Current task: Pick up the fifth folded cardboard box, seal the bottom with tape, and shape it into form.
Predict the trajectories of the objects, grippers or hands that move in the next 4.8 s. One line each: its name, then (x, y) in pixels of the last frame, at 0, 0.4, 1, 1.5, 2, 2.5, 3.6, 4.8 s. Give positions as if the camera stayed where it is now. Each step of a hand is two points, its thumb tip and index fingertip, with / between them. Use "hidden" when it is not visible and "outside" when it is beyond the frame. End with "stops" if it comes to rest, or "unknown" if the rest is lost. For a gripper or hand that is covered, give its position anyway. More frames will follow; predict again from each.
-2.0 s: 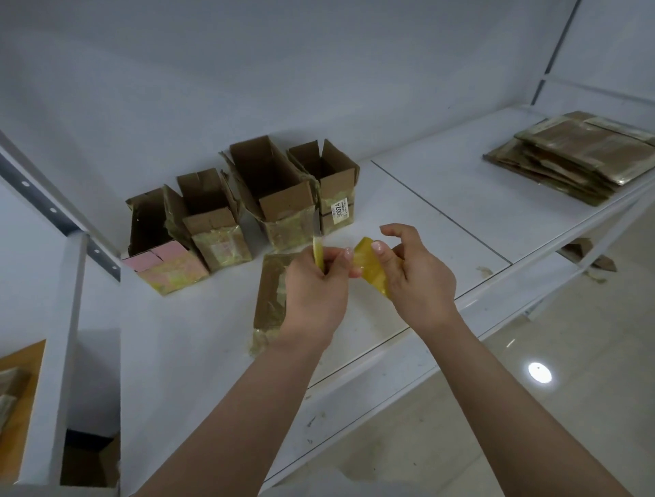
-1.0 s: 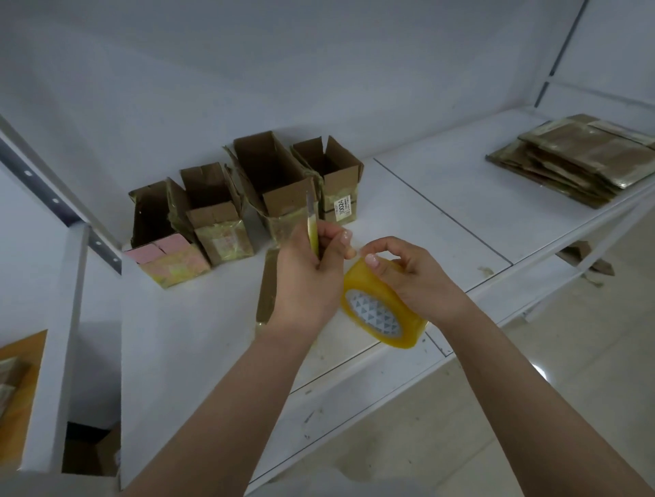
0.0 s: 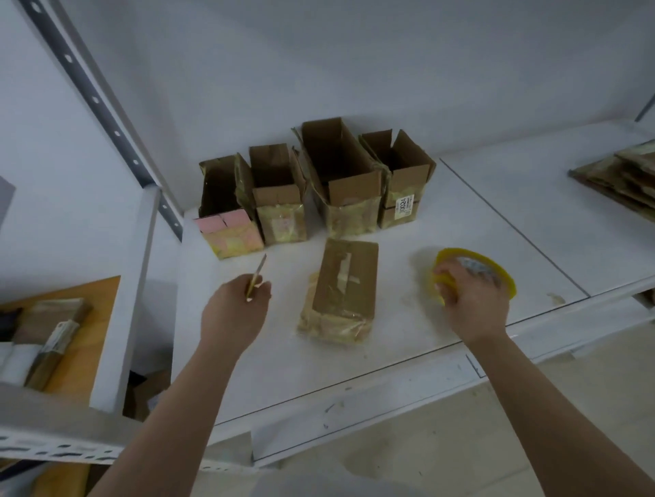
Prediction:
yellow tape roll: (475, 277) (455, 292) stops
yellow utility knife: (255, 281) (253, 301) (250, 330) stops
small taped cardboard box: (343, 290) (343, 290) (343, 281) (351, 289) (357, 322) (352, 324) (329, 338) (382, 281)
left hand: (263, 279)/(267, 289) (275, 294)/(269, 288) (337, 307)/(328, 283) (340, 288)/(328, 262) (341, 283)/(338, 241) (327, 265)/(337, 256) (312, 268)/(334, 263) (380, 260)/(376, 248)
right hand: (447, 287)/(443, 278) (400, 285)/(400, 278) (353, 306)/(371, 280) (361, 294)/(377, 274) (371, 292)/(376, 293) (411, 272)/(378, 302) (379, 332)/(403, 252) (392, 260)/(426, 224)

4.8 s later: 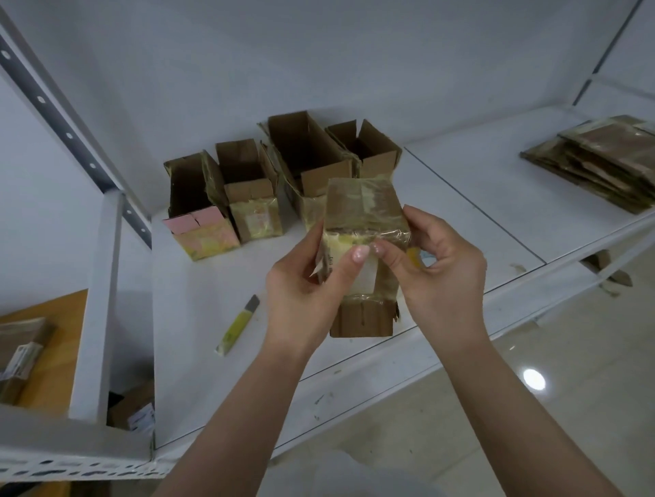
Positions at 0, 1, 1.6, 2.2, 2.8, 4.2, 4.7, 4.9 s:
small taped cardboard box: (363, 256) (364, 261) (355, 273) (358, 288) (360, 291) (385, 260) (422, 226) (425, 199)
left hand: (360, 238)/(354, 230) (304, 228)/(305, 190) (324, 225)/(305, 197) (316, 224)/(319, 211) (335, 238)/(310, 209) (348, 190)/(352, 204) (363, 176)/(349, 196) (440, 216)/(377, 214)
right hand: (371, 238)/(398, 204) (391, 234)/(396, 205) (371, 237)/(376, 213) (412, 228)/(391, 193) (399, 237)/(393, 218) (459, 276)/(451, 264) (460, 231)/(469, 246) (464, 204)/(468, 219)

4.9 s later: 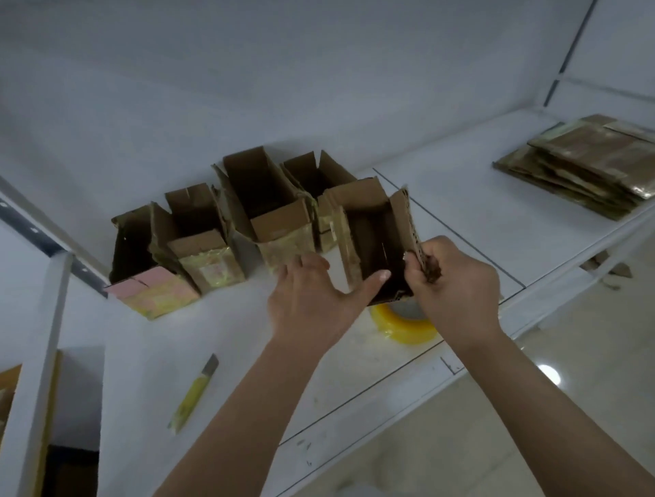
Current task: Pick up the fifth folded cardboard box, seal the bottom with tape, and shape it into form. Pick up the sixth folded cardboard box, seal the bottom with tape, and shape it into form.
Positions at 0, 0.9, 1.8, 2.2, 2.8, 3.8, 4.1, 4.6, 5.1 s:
small taped cardboard box: (375, 244) (417, 194) (377, 193) (359, 190) (370, 191) stops
left hand: (385, 270)/(327, 262) (397, 192)/(370, 200) (323, 205)/(330, 198) (325, 204)/(332, 198) (378, 179)/(371, 160) outside outside (650, 164)/(609, 148) (637, 176)/(573, 151)
right hand: (411, 252)/(421, 264) (449, 165)/(460, 174) (393, 199)/(387, 189) (374, 197)/(366, 186) (410, 183)/(407, 166) outside outside outside (643, 136)/outside

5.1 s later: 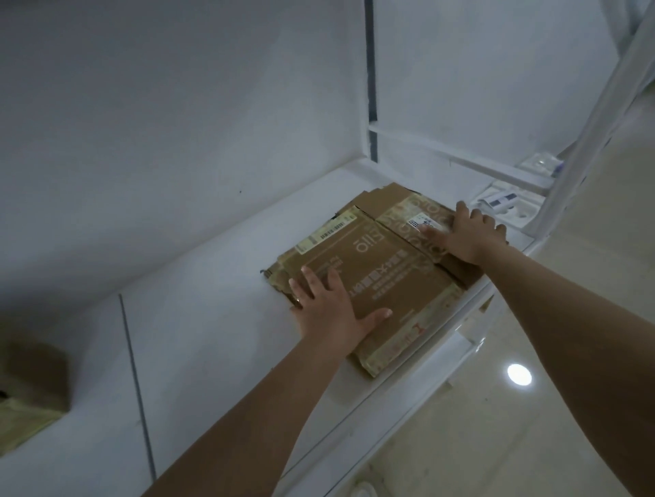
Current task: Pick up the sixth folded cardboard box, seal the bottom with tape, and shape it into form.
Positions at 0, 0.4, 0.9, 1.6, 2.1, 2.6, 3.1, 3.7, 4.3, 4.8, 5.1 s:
Eiio printed cardboard box: (381, 268) (388, 265) (404, 266) (312, 329) outside outside hidden hidden outside hidden hidden
left hand: (389, 307)/(326, 264) (395, 308)/(339, 264) (403, 297)/(337, 243) (250, 360)/(184, 326) outside outside unknown
right hand: (419, 227)/(461, 205) (431, 216)/(475, 200) (456, 203)/(492, 203) (364, 253)/(423, 224) (123, 444)/(235, 388) outside unknown

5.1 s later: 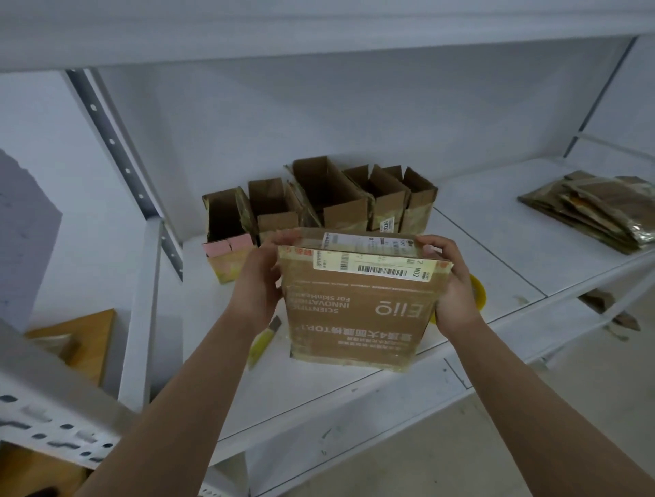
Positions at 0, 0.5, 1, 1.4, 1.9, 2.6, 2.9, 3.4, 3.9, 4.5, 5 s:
yellow tape roll: (474, 293) (474, 293) (474, 293) (474, 293) (452, 286) (439, 169) (277, 202) (275, 225) (193, 190) hidden (239, 222)
left hand: (283, 234)/(302, 235) (307, 249)/(303, 233) (331, 222)/(322, 188) (375, 254)/(370, 223) (375, 254)/(368, 222) (384, 241)/(365, 214) (341, 213)/(351, 193) (315, 208)/(330, 194) (294, 197)/(318, 187) (252, 202)/(287, 204) (248, 226)/(274, 228)
right hand: (425, 251)/(418, 244) (432, 244)/(416, 240) (421, 249)/(419, 240) (436, 246)/(417, 239) (423, 326)/(430, 298) (442, 185)/(452, 190) (348, 218)/(357, 212) (357, 296)/(356, 258) (363, 230)/(374, 219) (375, 186)/(374, 210) (332, 173)/(356, 201)

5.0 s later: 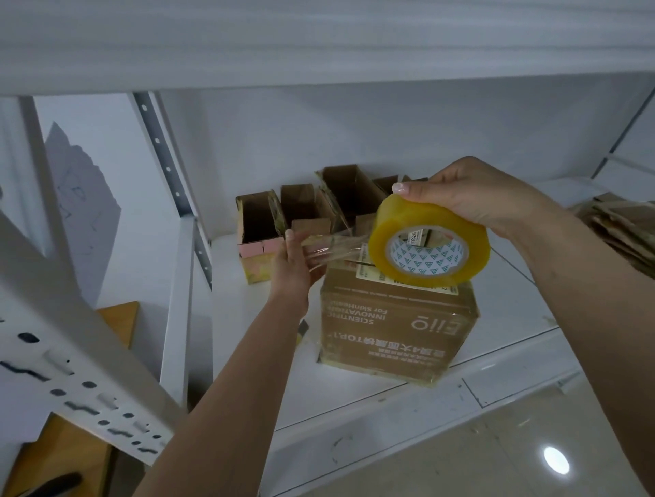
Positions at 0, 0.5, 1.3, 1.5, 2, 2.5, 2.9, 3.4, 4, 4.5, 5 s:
yellow tape roll: (428, 242) (422, 239) (432, 236) (436, 236) (487, 229) (639, 229) (589, 222) outside (554, 346) (557, 353) (575, 363)
yellow utility knife: (300, 333) (300, 333) (300, 333) (300, 333) (300, 333) (300, 333) (300, 333) (300, 333) (300, 333) (300, 341) (272, 271)
left hand: (289, 230)/(312, 233) (317, 253)/(336, 267) (316, 259)/(353, 266) (350, 255)/(335, 236) (389, 280)/(364, 240) (418, 290)/(375, 212) (438, 320)/(413, 239) (432, 323)/(399, 235) (424, 318)/(430, 249) (293, 319)/(283, 319) (262, 275)/(261, 281)
right hand: (392, 186)/(405, 213) (375, 176)/(402, 199) (375, 173)/(398, 197) (374, 171)/(398, 195) (433, 181)/(416, 213) (445, 187)/(460, 219) (458, 178)/(438, 219) (533, 213)/(546, 252) (471, 296)/(483, 316) (464, 288)/(481, 316) (468, 295)/(477, 323)

